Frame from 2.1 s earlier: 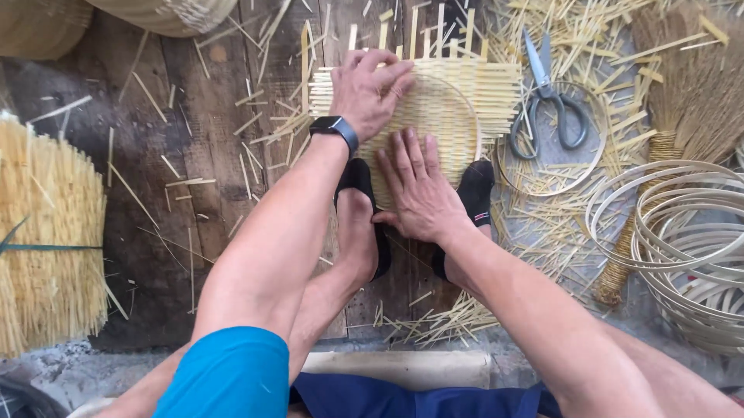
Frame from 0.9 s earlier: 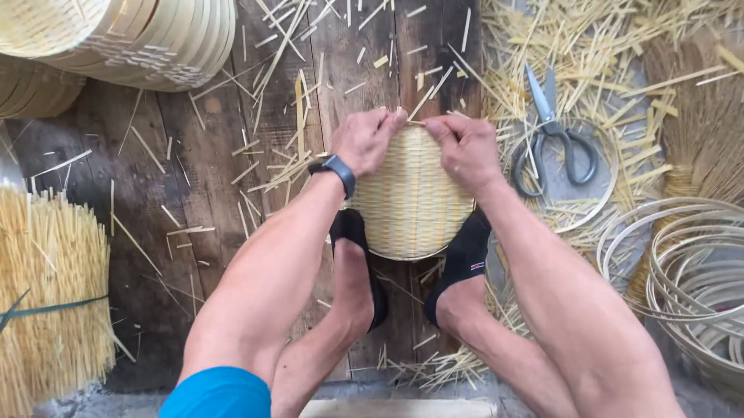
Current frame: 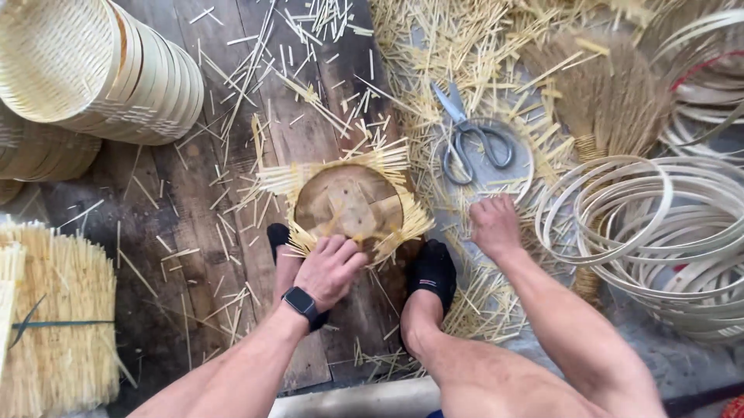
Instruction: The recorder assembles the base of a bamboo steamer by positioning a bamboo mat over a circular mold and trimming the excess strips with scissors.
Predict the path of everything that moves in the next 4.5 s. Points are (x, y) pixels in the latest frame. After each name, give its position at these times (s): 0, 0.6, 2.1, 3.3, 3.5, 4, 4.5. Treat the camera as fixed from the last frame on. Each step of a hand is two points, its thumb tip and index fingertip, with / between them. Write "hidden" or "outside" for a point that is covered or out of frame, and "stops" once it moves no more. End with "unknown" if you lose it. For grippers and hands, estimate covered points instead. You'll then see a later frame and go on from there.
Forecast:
large metal scissors: (464, 130) (449, 129) (428, 156) (424, 150) (418, 155) (412, 158) (421, 165)
round wooden mold with handle: (348, 207) (327, 201) (363, 188) (356, 186) (363, 193) (347, 184) (347, 188)
woven bamboo mat: (346, 203) (331, 202) (364, 193) (355, 190) (361, 198) (342, 183) (341, 185)
thin bamboo hoop: (348, 209) (328, 203) (363, 190) (356, 186) (363, 193) (347, 184) (347, 188)
left hand: (349, 259)/(351, 252) (341, 207)/(325, 163) (365, 210)/(369, 161) (379, 183)/(325, 122) (380, 182)/(329, 119) (371, 201)/(319, 167) (356, 212)/(331, 160)
right hand: (475, 217)/(472, 207) (455, 169)/(474, 143) (453, 165)/(466, 162) (440, 172)/(459, 155) (435, 169)/(450, 155) (434, 177)/(450, 166) (448, 178)/(455, 167)

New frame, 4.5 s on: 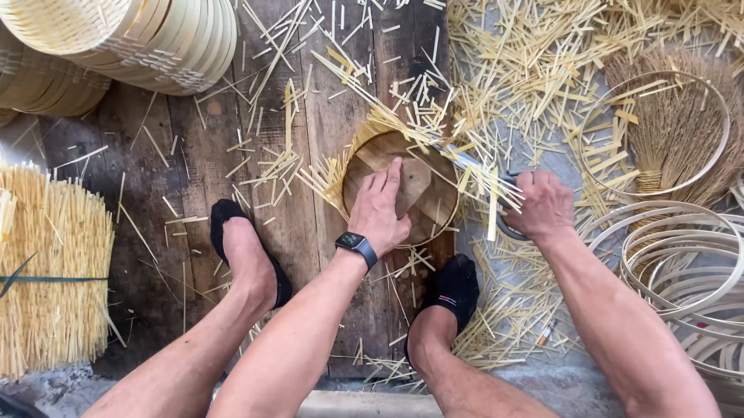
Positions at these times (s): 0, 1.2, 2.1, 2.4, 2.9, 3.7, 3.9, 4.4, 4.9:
large metal scissors: (491, 180) (490, 172) (483, 175) (500, 184) (487, 191) (565, 269) (569, 141) (530, 162) (530, 162)
round wooden mold with handle: (401, 188) (390, 188) (405, 196) (400, 198) (403, 202) (415, 213) (413, 214) (418, 220) (423, 213)
woven bamboo mat: (395, 183) (389, 182) (403, 196) (399, 198) (401, 203) (412, 213) (410, 213) (416, 220) (421, 213)
thin bamboo hoop: (401, 188) (389, 188) (403, 196) (399, 198) (401, 203) (412, 213) (410, 213) (416, 220) (421, 213)
left hand: (406, 216)/(391, 154) (418, 230)/(420, 181) (428, 213)/(407, 157) (411, 217)/(422, 163) (416, 222)/(437, 175) (416, 204)/(388, 185) (407, 194)/(377, 172) (443, 158)/(429, 158) (386, 165)/(379, 163)
right hand: (513, 194)/(524, 185) (507, 179)/(524, 179) (500, 184)/(519, 166) (507, 189)/(526, 175) (498, 208)/(526, 188) (574, 286)/(581, 273) (561, 163)/(586, 160) (484, 202)/(487, 198) (476, 224)/(477, 221)

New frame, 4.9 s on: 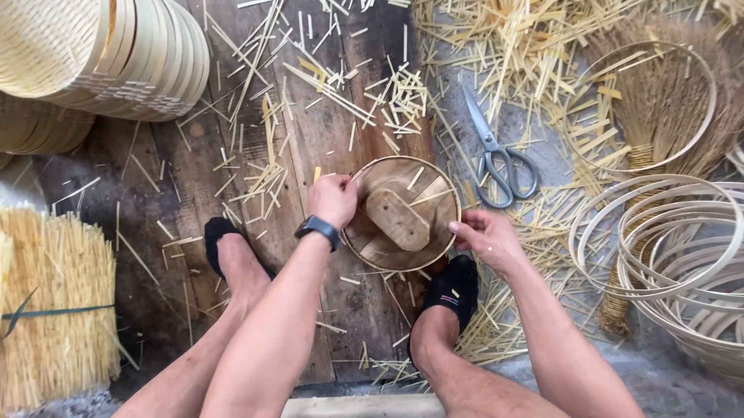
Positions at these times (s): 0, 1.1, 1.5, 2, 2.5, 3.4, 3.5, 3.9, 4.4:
round wooden mold with handle: (401, 215) (384, 216) (388, 220) (493, 216) (369, 211) (355, 232) (360, 228) (323, 209) (323, 209)
woven bamboo mat: (401, 215) (394, 200) (401, 200) (360, 185) (208, 19) (69, 13) (70, 22) stops
thin bamboo hoop: (401, 215) (384, 213) (385, 213) (349, 189) (140, 40) outside outside stops
left hand: (358, 172)/(352, 171) (352, 224)/(351, 199) (361, 220)/(363, 195) (387, 182)/(352, 155) (203, 137)/(219, 99) (72, 113)/(15, 69) (62, 168)/outside (24, 348)/outside (171, 257)/(203, 248)
right hand: (452, 220)/(454, 217) (413, 230)/(454, 190) (416, 216)/(413, 210) (548, 213)/(505, 200) (425, 218)/(409, 204) (458, 218)/(424, 212) (450, 218)/(425, 214) (426, 221)/(409, 231) (439, 212)/(421, 218)

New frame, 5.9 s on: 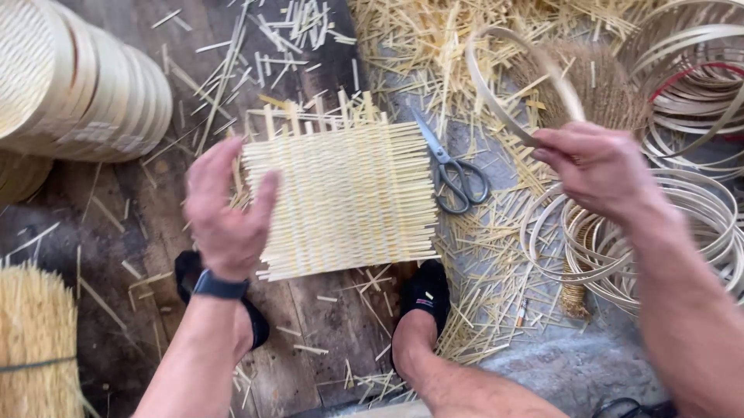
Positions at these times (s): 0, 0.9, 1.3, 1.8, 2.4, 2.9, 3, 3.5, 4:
thin bamboo hoop: (525, 91) (352, 181) (344, 189) (345, 195) (348, 195) (348, 191) (353, 191) (351, 202) (344, 208)
left hand: (279, 174)/(236, 138) (231, 186)/(254, 202) (261, 197)/(266, 188) (286, 212)/(278, 207) (289, 215)/(283, 211) (316, 161)/(307, 148) (328, 147)/(326, 135) (316, 143)/(324, 145) (322, 156)/(311, 149)
right hand: (542, 152)/(535, 145) (432, 129)/(425, 164) (398, 179)/(400, 164) (397, 187)/(399, 171) (401, 187)/(406, 174) (333, 244)/(334, 193) (325, 259)/(316, 213) (342, 161)/(338, 140) (410, 106)/(398, 114)

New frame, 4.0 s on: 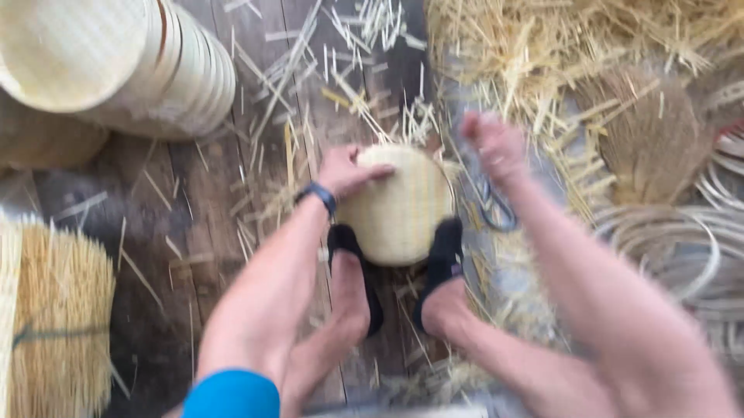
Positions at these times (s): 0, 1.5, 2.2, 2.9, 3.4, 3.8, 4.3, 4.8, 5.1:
large metal scissors: (493, 197) (515, 207) (470, 186) (457, 172) (457, 173) (464, 176) (487, 175) (457, 176) (462, 176)
round wooden mold with handle: hidden (391, 192) (397, 202) (395, 204) (389, 197) (397, 201) (395, 204) (399, 207) (405, 209)
woven bamboo mat: (395, 203) (400, 192) (406, 209) (397, 208) (379, 201) (387, 202) (383, 199) (390, 192) (398, 195)
left hand: (386, 152)/(375, 144) (415, 216)/(367, 168) (407, 226)/(401, 165) (386, 237)/(423, 187) (423, 210)/(419, 190) (423, 229)/(429, 210) (416, 223)/(386, 189) (410, 224)/(377, 171) (410, 227)/(395, 170)
right hand: (479, 113)/(464, 120) (497, 226)/(516, 226) (490, 195)/(507, 198) (479, 182)/(497, 182) (477, 182)/(491, 181) (487, 184)/(500, 186) (497, 190)/(518, 186) (474, 197)/(495, 185) (480, 188)/(497, 182)

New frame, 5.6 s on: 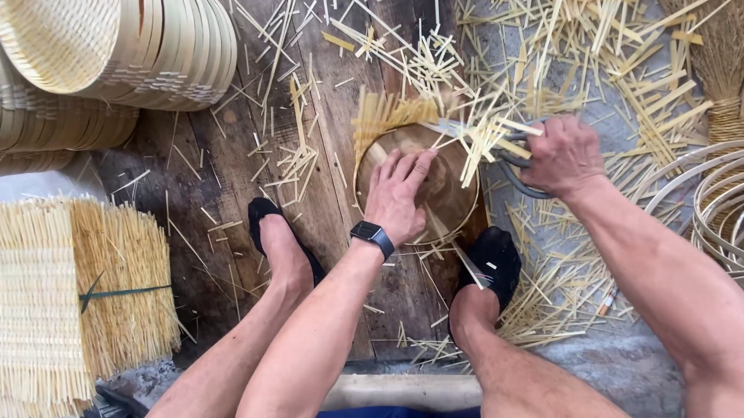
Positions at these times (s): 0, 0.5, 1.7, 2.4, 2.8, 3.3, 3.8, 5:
large metal scissors: (494, 142) (506, 143) (497, 153) (542, 118) (570, 85) stops
round wooden mold with handle: (416, 182) (416, 180) (408, 188) (412, 191) (433, 201) (426, 204) (429, 202) (413, 179)
thin bamboo hoop: (416, 182) (416, 180) (408, 188) (412, 191) (433, 201) (426, 204) (429, 202) (413, 179)
woven bamboo mat: (413, 172) (416, 175) (408, 188) (412, 191) (433, 201) (426, 204) (429, 202) (413, 179)
left hand: (414, 208)/(432, 147) (443, 209)/(430, 152) (430, 234)/(439, 174) (425, 218)/(447, 177) (425, 132)/(413, 125) (440, 143)/(426, 139) (376, 191)/(367, 186) (370, 200)/(370, 190)
right hand: (516, 151)/(546, 145) (536, 143)/(549, 140) (523, 147)/(539, 142) (532, 131)/(560, 136) (493, 179)/(510, 167) (474, 185)/(487, 178) (481, 197)/(487, 190) (470, 164)/(458, 168)

